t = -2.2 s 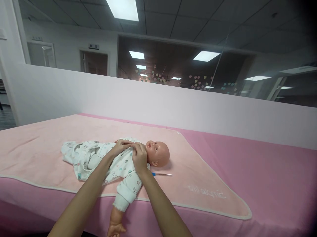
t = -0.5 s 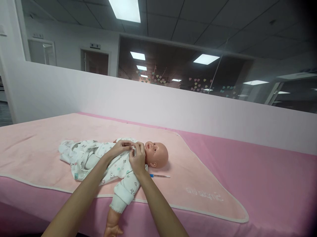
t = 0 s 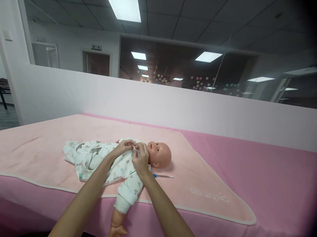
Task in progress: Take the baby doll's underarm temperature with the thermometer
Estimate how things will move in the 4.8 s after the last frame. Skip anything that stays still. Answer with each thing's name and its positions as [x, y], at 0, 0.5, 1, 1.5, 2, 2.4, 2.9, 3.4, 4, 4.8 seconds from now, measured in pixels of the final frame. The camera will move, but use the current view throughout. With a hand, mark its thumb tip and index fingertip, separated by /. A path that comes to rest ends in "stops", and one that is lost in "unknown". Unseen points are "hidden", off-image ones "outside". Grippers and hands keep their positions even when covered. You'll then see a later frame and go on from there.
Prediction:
left hand: [134, 148]/[136, 146] [133, 149]/[136, 147] [134, 149]/[136, 146] [135, 148]/[137, 145] [127, 156]/[129, 151] [127, 156]/[129, 151] [127, 157]/[130, 148] [126, 158]/[132, 152] [126, 156]/[130, 147] [126, 155]/[127, 150]
right hand: [138, 149]/[134, 145] [138, 150]/[132, 144] [138, 148]/[134, 143] [137, 151]/[132, 145] [129, 155]/[125, 154] [131, 154]/[127, 153] [128, 154]/[127, 155] stops

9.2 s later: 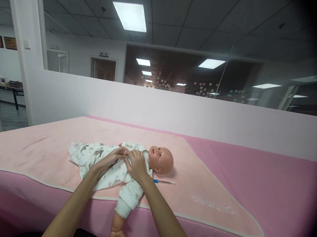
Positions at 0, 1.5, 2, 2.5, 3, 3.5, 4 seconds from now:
right hand: [126, 159]/[125, 155] [118, 160]/[117, 159] [120, 158]/[120, 157] [117, 160]/[118, 158] [116, 157]/[119, 157] stops

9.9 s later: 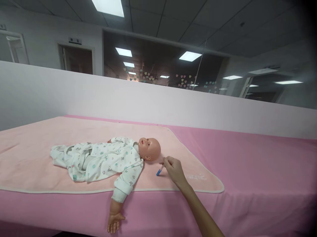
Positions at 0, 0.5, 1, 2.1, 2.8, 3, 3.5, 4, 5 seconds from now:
thermometer with blue cap: [161, 169] [169, 137] [180, 130] [123, 174] [119, 180] [122, 174] [121, 177] [120, 183] [163, 133]
right hand: [164, 158]/[161, 166] [163, 132]/[162, 147] [168, 128]/[163, 140] [122, 172]/[118, 173] [118, 182]/[114, 183] [120, 175]/[116, 177] [118, 189]/[116, 184] [116, 186]/[117, 187] [163, 132]/[162, 140]

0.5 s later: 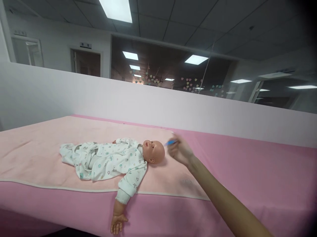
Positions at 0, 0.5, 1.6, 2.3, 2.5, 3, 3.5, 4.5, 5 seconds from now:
thermometer with blue cap: [175, 142] [186, 135] [128, 175] [124, 182] [127, 176] [126, 178] [125, 184] [169, 137] [154, 166]
right hand: [168, 136]/[167, 150] [174, 132]/[168, 144] [126, 174]/[123, 174] [122, 183]/[119, 184] [124, 177]/[121, 178] [122, 191]/[121, 185] [121, 188]/[121, 189] [168, 136]/[167, 143] [158, 159]/[158, 164]

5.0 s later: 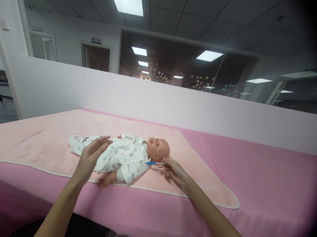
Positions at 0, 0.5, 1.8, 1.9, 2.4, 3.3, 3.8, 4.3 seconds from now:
thermometer with blue cap: [158, 164] [161, 168] [163, 169] stops
left hand: [109, 145]/[111, 137] [140, 144]/[140, 146] [140, 145]/[140, 145] [140, 144]/[140, 145] [138, 142]/[140, 143] [137, 141]/[138, 143] [136, 141]/[139, 141] [133, 140]/[134, 141]
right hand: [163, 157]/[162, 163] [164, 163]/[165, 158] [183, 148]/[181, 147] [172, 144]/[170, 141] [139, 147]/[135, 141] [137, 144]/[134, 139] [136, 143]/[134, 138] [140, 142]/[136, 139]

